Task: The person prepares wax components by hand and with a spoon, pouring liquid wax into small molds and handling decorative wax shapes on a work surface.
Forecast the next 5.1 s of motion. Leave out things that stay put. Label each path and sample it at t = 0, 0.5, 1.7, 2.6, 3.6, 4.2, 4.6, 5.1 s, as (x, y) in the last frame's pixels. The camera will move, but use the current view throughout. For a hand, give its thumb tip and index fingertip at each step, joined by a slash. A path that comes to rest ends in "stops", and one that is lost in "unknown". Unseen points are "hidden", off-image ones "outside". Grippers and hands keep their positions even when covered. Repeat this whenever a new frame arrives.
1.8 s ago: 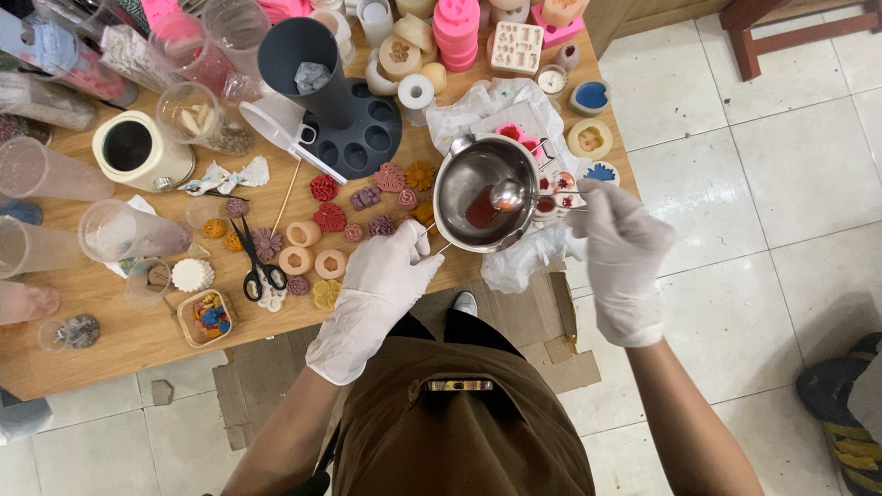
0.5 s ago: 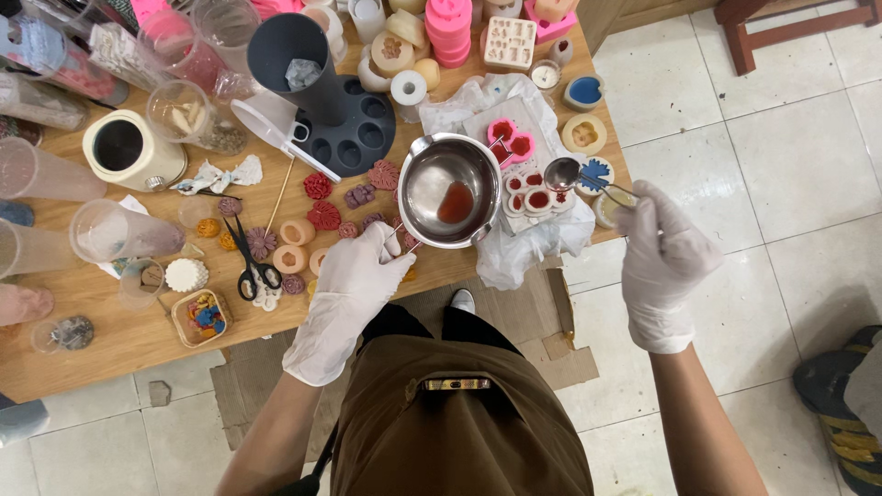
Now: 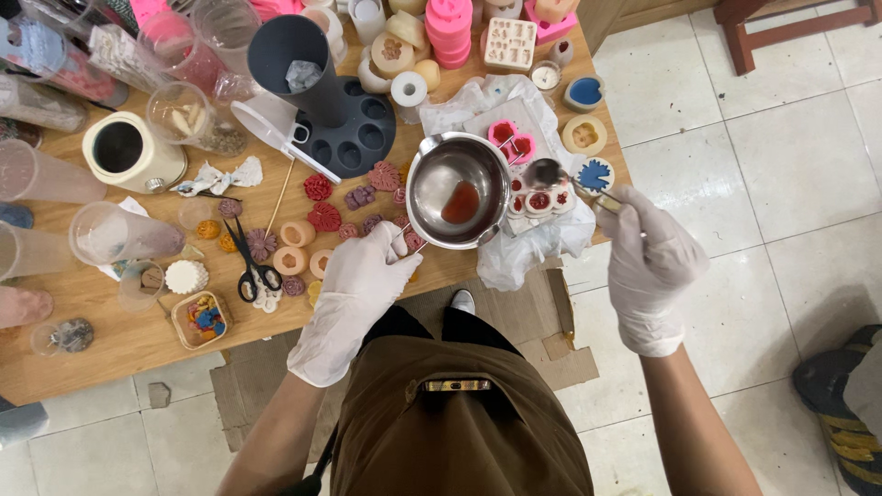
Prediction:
steel melting pot: (458, 192) (490, 202) (458, 202) stops
small metal spoon: (568, 182) (515, 208) (592, 185) (596, 174) (596, 168) (575, 166) (557, 172) (567, 171)
left hand: (418, 260)/(397, 258) (443, 267)/(422, 259) (418, 268)/(398, 264) stops
right hand: (627, 202)/(621, 189) (546, 210)/(544, 195) (647, 197)/(642, 184) (657, 177)/(650, 166) (659, 181)/(653, 166) (629, 191)/(628, 176) (588, 200)/(590, 184) (613, 199)/(611, 184)

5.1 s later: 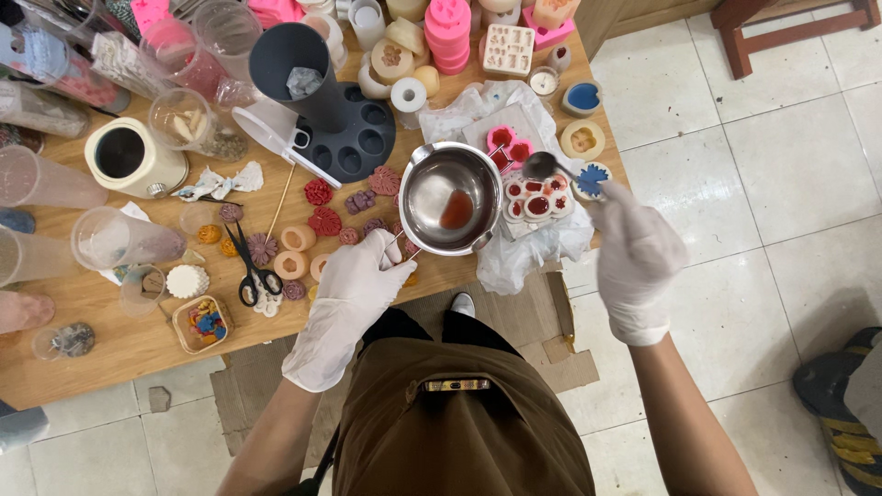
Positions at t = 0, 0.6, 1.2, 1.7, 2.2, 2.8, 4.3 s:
steel melting pot: (451, 200) (457, 202) (453, 200) (437, 206) (285, 240) (103, 214) (123, 162)
small metal spoon: (562, 172) (596, 197) (589, 197) (465, 221) (324, 238) (131, 226) (141, 142)
left hand: (411, 268)/(391, 267) (417, 270)/(396, 268) (416, 269)/(395, 267) (399, 277)/(377, 276) (277, 324)/(255, 332) (94, 293)/(82, 305) (33, 194)/(13, 157)
right hand: (608, 199)/(606, 184) (623, 230)/(628, 221) (619, 230)/(623, 214) (498, 223)/(496, 197) (359, 225)/(355, 198) (275, 203)/(275, 193) (242, 176)/(257, 153)

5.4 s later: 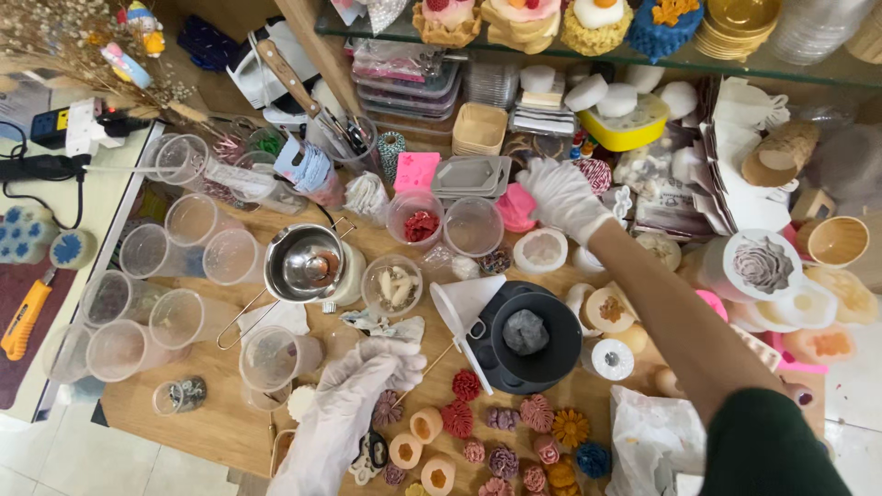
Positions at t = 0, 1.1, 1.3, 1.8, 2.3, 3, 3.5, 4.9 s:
pink square heart mold: (518, 204) (427, 294) (430, 298) (434, 302) (434, 307) (421, 312) (418, 308) (415, 287)
pink square four-cavity mold: hidden hidden hidden (510, 208) (550, 175) (428, 290) (425, 289) (416, 264)
left hand: (386, 360)/(409, 353) (396, 282)/(442, 247) (394, 282)/(448, 252) (402, 282)/(456, 255) (411, 285)/(453, 262) (397, 273)/(431, 256) (398, 267)/(425, 257) (395, 246)/(420, 232)
right hand: (532, 204)/(532, 182) (537, 203)/(531, 186) (541, 183)/(543, 178) (516, 232)/(516, 183) (560, 182)/(562, 168) (524, 231)/(515, 219) (518, 216)/(525, 200) (526, 237)/(530, 207)

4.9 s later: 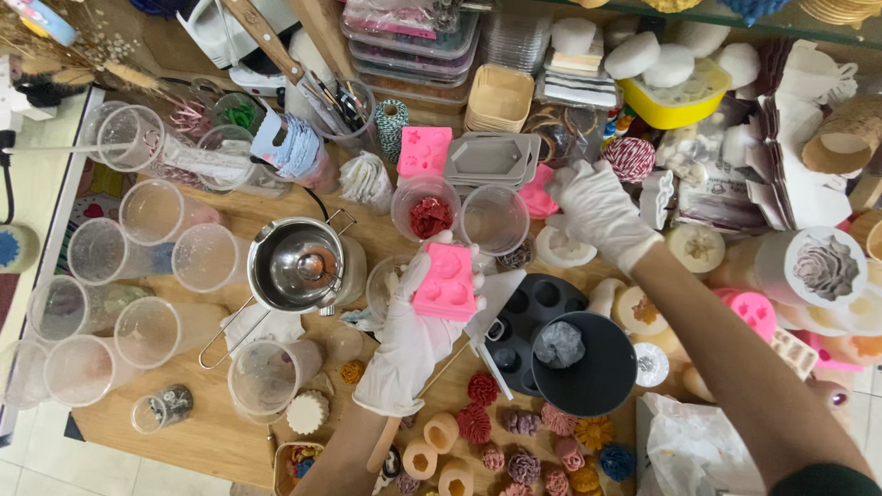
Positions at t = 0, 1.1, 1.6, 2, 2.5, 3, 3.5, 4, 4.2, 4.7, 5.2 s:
pink square heart mold: (442, 303) (461, 320) hidden hidden hidden hidden hidden hidden hidden hidden hidden
pink square four-cavity mold: (445, 278) (464, 305) (458, 300) (451, 298) (447, 293) (451, 295) (446, 265) (433, 254) (426, 248) (412, 251) (428, 263)
pink rectangular silicone mold: (539, 190) (477, 286) (460, 288) (454, 288) (449, 281) (454, 284) hidden hidden hidden hidden hidden
round pink flower mold: hidden (541, 190) (541, 190) (533, 200) (549, 173) (621, 170) (451, 303) (451, 302) (446, 297) (431, 298) (447, 307)
round coral paw-print mold: hidden hidden hidden hidden hidden (535, 190) (535, 190) (542, 199) (538, 202) (566, 170) (670, 185)
left hand: (421, 260)/(446, 237) (438, 271)/(469, 260) (429, 284)/(450, 253) (419, 273)/(447, 253) (410, 270)/(443, 238) (420, 270)/(448, 239) (409, 276)/(457, 256) (409, 291)/(444, 224) (403, 289)/(437, 219) (389, 286)/(421, 223) (404, 296)/(437, 233)
right hand: (553, 226)/(558, 192) (513, 319)/(502, 300) (568, 238)/(546, 219) (561, 207)/(561, 176) (558, 165)/(561, 155) (649, 164)/(641, 158) (510, 321)/(487, 296) (552, 211)/(570, 187) (562, 207)/(566, 190) (575, 164)/(580, 145) (697, 172)/(672, 162)

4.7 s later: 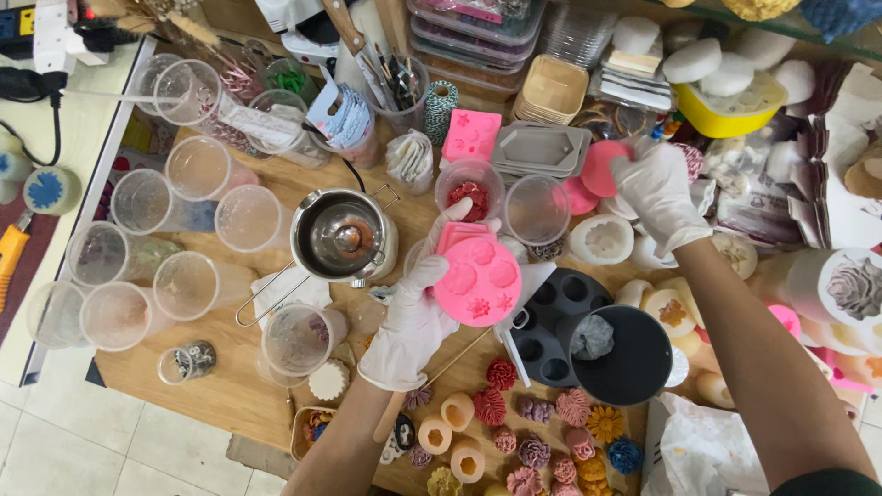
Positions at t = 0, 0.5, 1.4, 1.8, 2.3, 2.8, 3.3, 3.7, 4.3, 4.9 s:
pink square four-cavity mold: (460, 233) (475, 246) (526, 249) (652, 166) hidden hidden hidden hidden hidden hidden
round pink flower mold: (477, 281) (492, 292) (550, 294) (659, 206) (599, 168) (583, 177) (601, 185) stops
round coral paw-print mold: (605, 168) (707, 193) (625, 379) (687, 283) (615, 208) (609, 223) (630, 213) (461, 373) outside outside
left hand: (439, 265)/(469, 206) (454, 276)/(482, 218) (519, 281)/(526, 200) (577, 258)/(560, 197) (492, 261)/(507, 245) (479, 266)/(502, 246) (486, 272)/(520, 265) (428, 322)/(492, 308) outside outside
right hand: (615, 163)/(621, 144) (737, 182)/(711, 170) (540, 308)/(522, 264) (645, 212)/(640, 192) (600, 147)/(586, 166) (587, 176)/(602, 175) (638, 140)/(641, 142) (450, 415)/(459, 375) outside outside

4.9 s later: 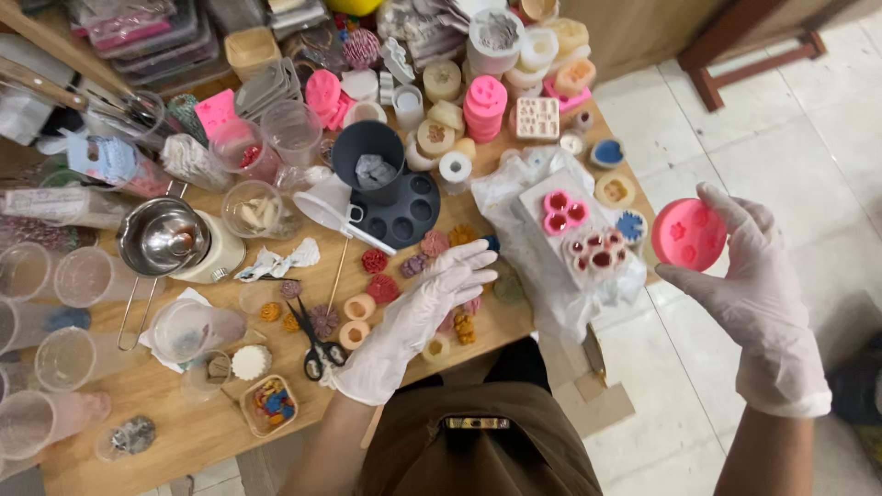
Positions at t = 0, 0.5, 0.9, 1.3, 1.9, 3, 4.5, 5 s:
round coral paw-print mold: (688, 234) (628, 169) (583, 169) (579, 177) (573, 185) (573, 185) (568, 195) (568, 195)
pink three-cavity mold: (562, 212) (562, 212) (562, 212) (567, 222) (569, 223) (565, 228) (564, 238) (564, 238)
white multi-cavity mold: (597, 254) (597, 254) (597, 254) (597, 254) (597, 254) (597, 254) (597, 254) (606, 269)
left hand: (459, 268)/(485, 249) (556, 214)/(540, 188) (546, 209)/(548, 187) (545, 220)/(551, 202) (545, 225)/(549, 209) (546, 235)/(551, 214) (541, 279)/(537, 279) (583, 304)/(571, 291)
right hand: (657, 269)/(705, 185) (633, 197)/(615, 134) (589, 188)/(568, 141) (584, 201)/(563, 149) (586, 207)/(561, 162) (588, 211)/(566, 165) (638, 258)/(621, 251) (638, 279)/(623, 249)

